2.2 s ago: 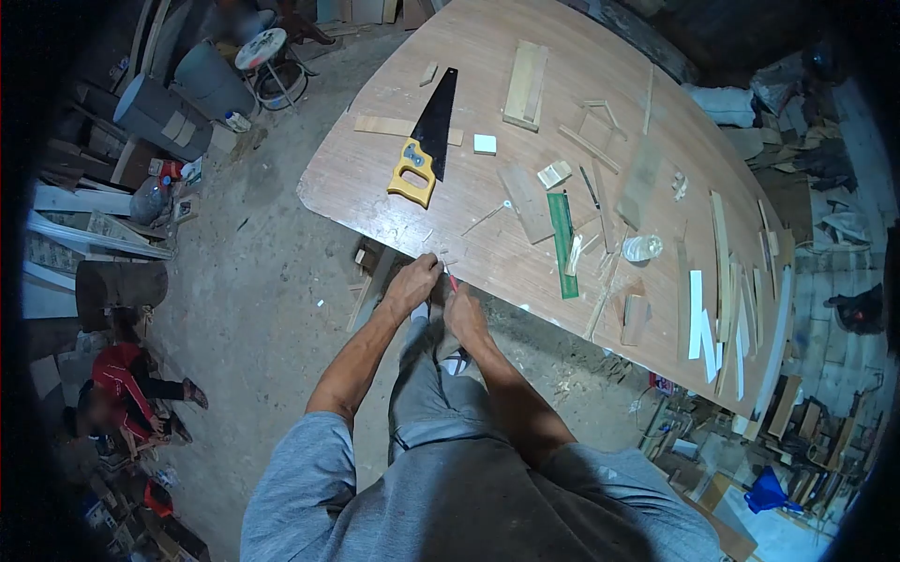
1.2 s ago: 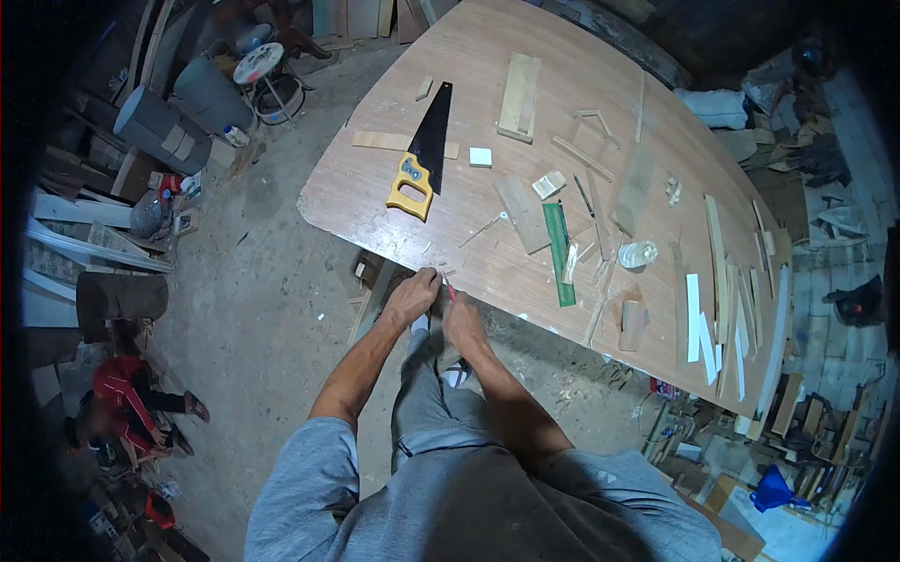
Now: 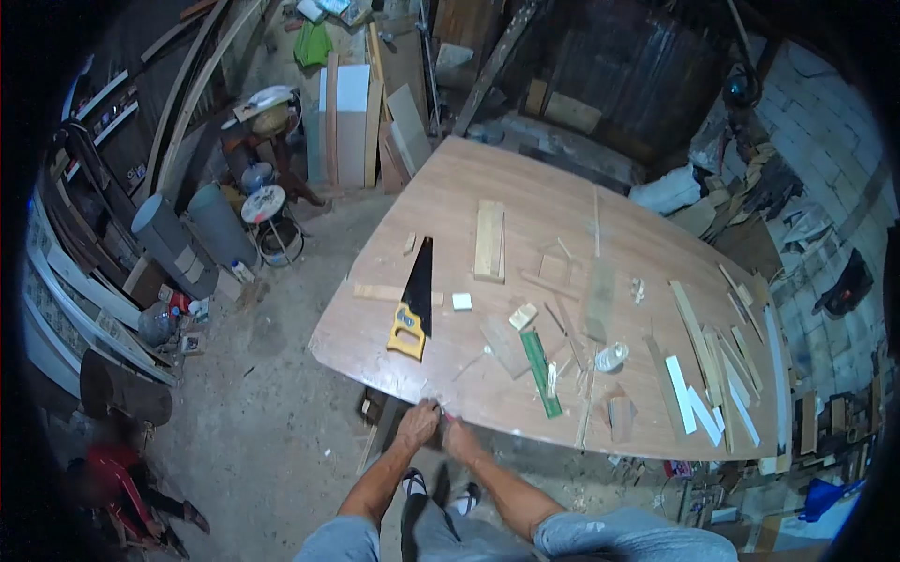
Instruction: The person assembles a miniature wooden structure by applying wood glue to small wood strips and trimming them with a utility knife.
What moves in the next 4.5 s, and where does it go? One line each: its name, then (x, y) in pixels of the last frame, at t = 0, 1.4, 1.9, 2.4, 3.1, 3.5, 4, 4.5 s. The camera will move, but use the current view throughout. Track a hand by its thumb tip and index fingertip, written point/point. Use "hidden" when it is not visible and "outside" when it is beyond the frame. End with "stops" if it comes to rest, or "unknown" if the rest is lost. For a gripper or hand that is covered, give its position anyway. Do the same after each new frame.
red utility knife: hidden (449, 419) (485, 393) (502, 385) (464, 413) (457, 418) stops
small thin wood strip: hidden (444, 404) (457, 411) (469, 405) (449, 401) stops
left hand: (434, 415)/(433, 413) (431, 412)/(432, 408) (441, 427)/(447, 410) (460, 410)/(460, 400) (442, 406)/(441, 402) stops
right hand: (447, 432)/(452, 427) (448, 429)/(454, 428) (467, 405)/(465, 408) (479, 401)/(476, 402) (464, 424)/(468, 424) (456, 426)/(462, 426) stops

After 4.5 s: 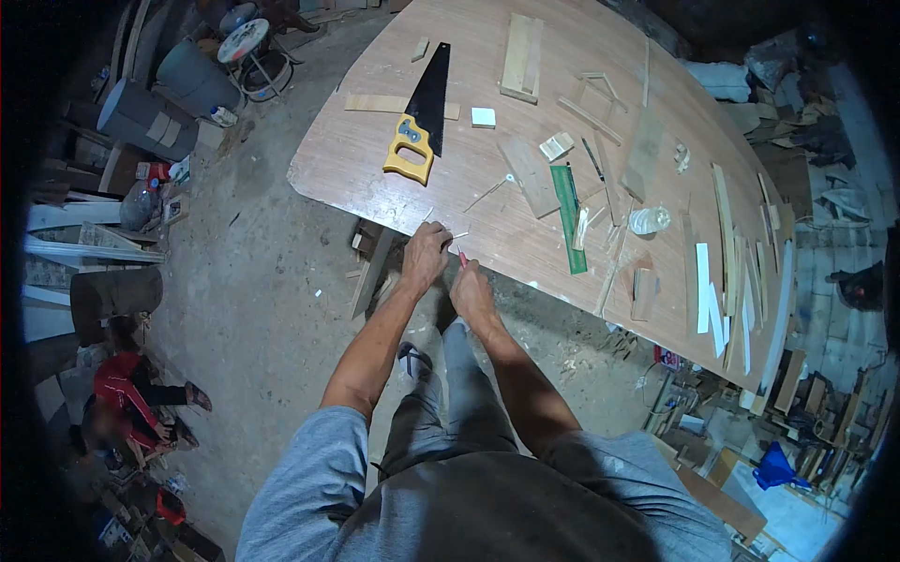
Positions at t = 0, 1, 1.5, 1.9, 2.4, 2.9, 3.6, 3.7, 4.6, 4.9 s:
red utility knife: (463, 259) (465, 268) (465, 266) (464, 262) (465, 264) (463, 263) (524, 237) (524, 234) hidden hidden
small thin wood strip: (458, 236) (462, 248) (459, 248) (461, 248) (460, 245) (460, 245) (446, 245) (454, 248) (586, 210) (579, 199)
left hand: (445, 243)/(448, 238) (445, 249)/(454, 242) (439, 260)/(446, 252) (444, 258)/(449, 250) (442, 261)/(448, 250) (443, 262)/(450, 252) (450, 250)/(450, 242) (462, 252)/(460, 243) (579, 202)/(575, 200) (574, 193)/(576, 195)
right hand: (460, 268)/(469, 271) (462, 277)/(470, 280) (462, 277)/(470, 279) (463, 271)/(470, 277) (463, 275)/(471, 279) (462, 278)/(470, 281) (526, 255)/(537, 245) (529, 253)/(539, 237) (598, 219)/(591, 212) (587, 207)/(580, 204)

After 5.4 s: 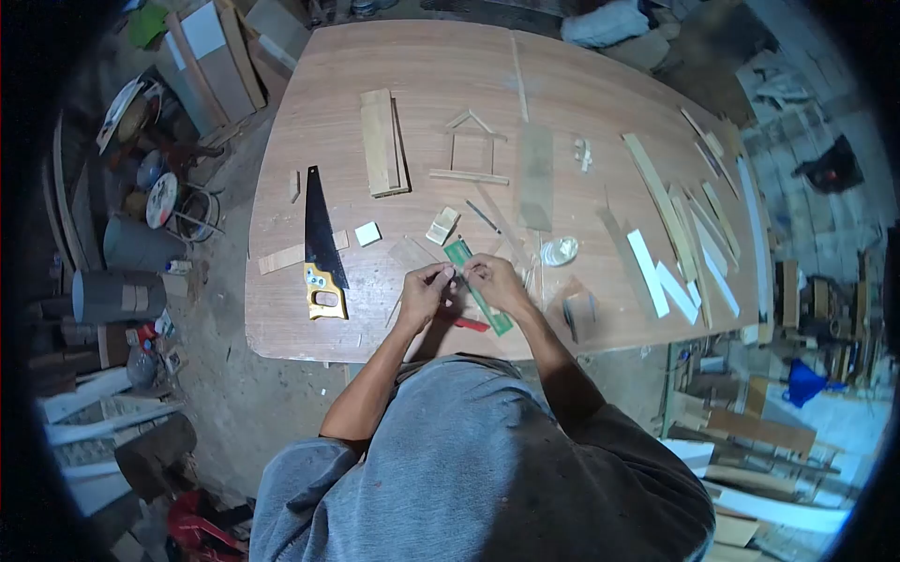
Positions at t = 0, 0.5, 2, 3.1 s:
small thin wood strip: (458, 270) (455, 206) stops
left hand: (452, 272)/(456, 271) (445, 233)/(431, 217) (447, 234)/(436, 210) (440, 232)/(432, 207)
right hand: (467, 273)/(466, 274) (457, 205)/(458, 206) stops

